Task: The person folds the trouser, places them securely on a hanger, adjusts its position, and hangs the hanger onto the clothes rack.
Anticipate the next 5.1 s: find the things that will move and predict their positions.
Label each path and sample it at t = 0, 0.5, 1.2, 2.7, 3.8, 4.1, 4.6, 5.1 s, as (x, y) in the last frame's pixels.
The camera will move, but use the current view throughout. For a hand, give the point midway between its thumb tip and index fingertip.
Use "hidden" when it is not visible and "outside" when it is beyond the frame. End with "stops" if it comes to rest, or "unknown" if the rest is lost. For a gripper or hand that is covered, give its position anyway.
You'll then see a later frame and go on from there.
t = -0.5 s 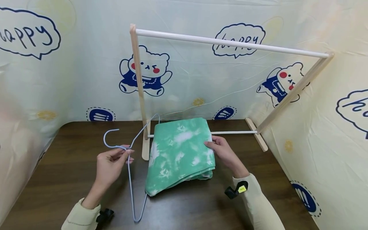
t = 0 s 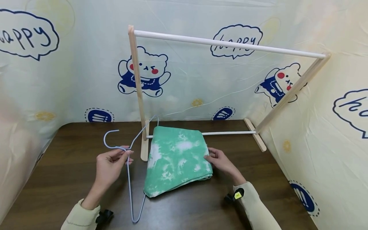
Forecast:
light blue wire hanger: (129, 164) (129, 164) (130, 165) (132, 173) (149, 161) (150, 158) (165, 144) (179, 124)
green tie-dye trousers: (177, 160) (178, 160) (176, 161) (177, 161) (180, 157) (182, 156) (189, 149) (187, 134)
left hand: (124, 151) (124, 151) (125, 151) (132, 159) (146, 143) (150, 138) (165, 124) (177, 104)
right hand: (199, 153) (201, 157) (186, 161) (169, 171) (130, 195) (132, 192) (145, 182) (159, 160)

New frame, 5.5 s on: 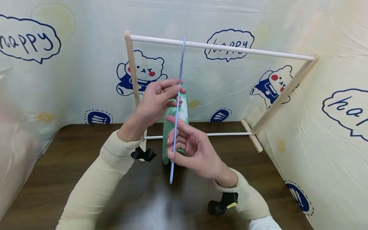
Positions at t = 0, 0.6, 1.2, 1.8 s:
light blue wire hanger: (178, 105) (181, 87) (180, 93) hidden
left hand: (176, 85) (179, 68) (176, 77) unknown
right hand: (160, 135) (167, 108) (167, 110) unknown

